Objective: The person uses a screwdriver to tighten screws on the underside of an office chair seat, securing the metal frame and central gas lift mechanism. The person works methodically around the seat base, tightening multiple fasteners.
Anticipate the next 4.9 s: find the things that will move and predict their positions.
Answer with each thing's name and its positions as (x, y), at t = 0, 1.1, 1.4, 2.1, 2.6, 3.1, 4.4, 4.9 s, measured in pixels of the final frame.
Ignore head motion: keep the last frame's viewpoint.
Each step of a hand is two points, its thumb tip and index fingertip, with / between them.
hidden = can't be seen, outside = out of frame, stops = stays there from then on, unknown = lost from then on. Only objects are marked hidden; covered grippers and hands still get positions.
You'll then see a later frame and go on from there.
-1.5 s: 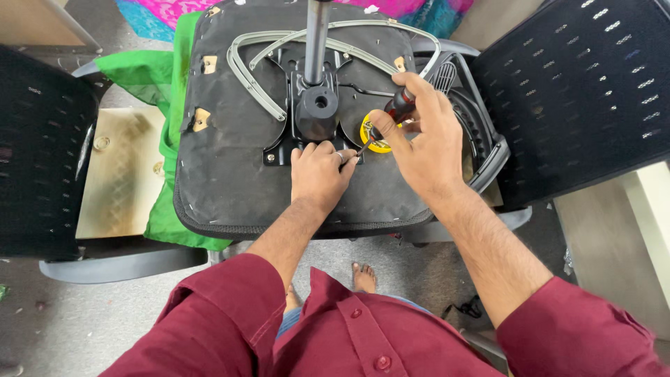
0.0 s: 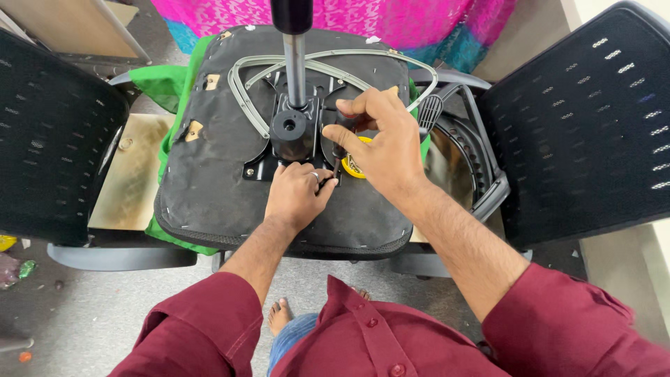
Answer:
left hand: (335, 183)/(329, 178) (332, 186)/(328, 180) (332, 183)/(326, 178) (330, 184)/(325, 177) (329, 184)/(325, 177) (330, 182)/(325, 177) (338, 173)/(328, 168) (338, 169)/(326, 170)
right hand: (331, 134)/(346, 110) (328, 125)/(342, 101) (345, 120)/(355, 91) (328, 134)/(334, 104) (325, 132)/(334, 112) (337, 128)/(345, 101) (322, 128)/(338, 113) (323, 130)/(334, 116)

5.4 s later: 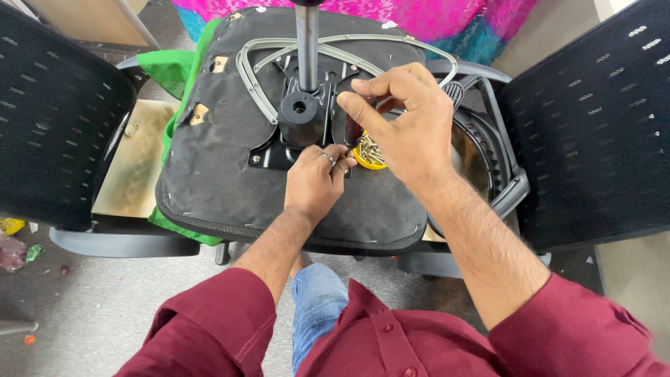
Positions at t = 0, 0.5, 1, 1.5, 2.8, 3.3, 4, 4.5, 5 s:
left hand: (351, 158)/(343, 154) (353, 158)/(347, 150) (355, 156)/(345, 154) (355, 156)/(347, 153) (353, 155)/(345, 153) (355, 156)/(347, 151) (358, 159)/(344, 158) (359, 169)/(347, 148) (354, 159)/(345, 149)
right hand: (350, 101)/(361, 88) (355, 96)/(365, 84) (348, 102)/(354, 80) (363, 93)/(363, 73) (358, 97)/(364, 77) (362, 98)/(369, 79) (357, 93)/(373, 85) (366, 93)/(372, 77) (358, 97)/(362, 79)

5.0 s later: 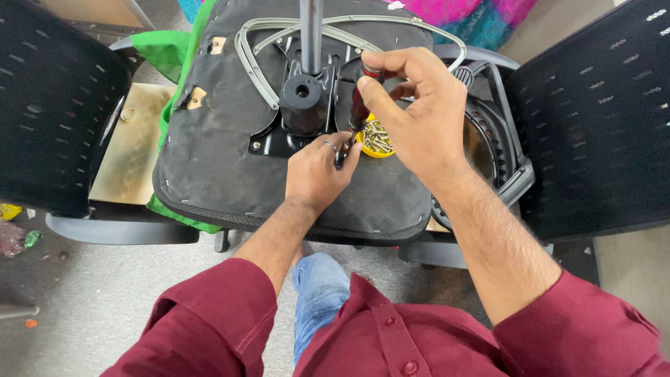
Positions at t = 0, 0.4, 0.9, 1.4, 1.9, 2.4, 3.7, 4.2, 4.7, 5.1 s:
right hand: (365, 82)/(370, 62) (369, 79)/(374, 62) (373, 89)/(377, 63) (367, 92)/(373, 67) (361, 92)/(366, 71) (354, 90)/(364, 75) (359, 92)/(374, 70) (363, 93)/(372, 65) (365, 85)/(373, 64) (363, 89)/(375, 78)

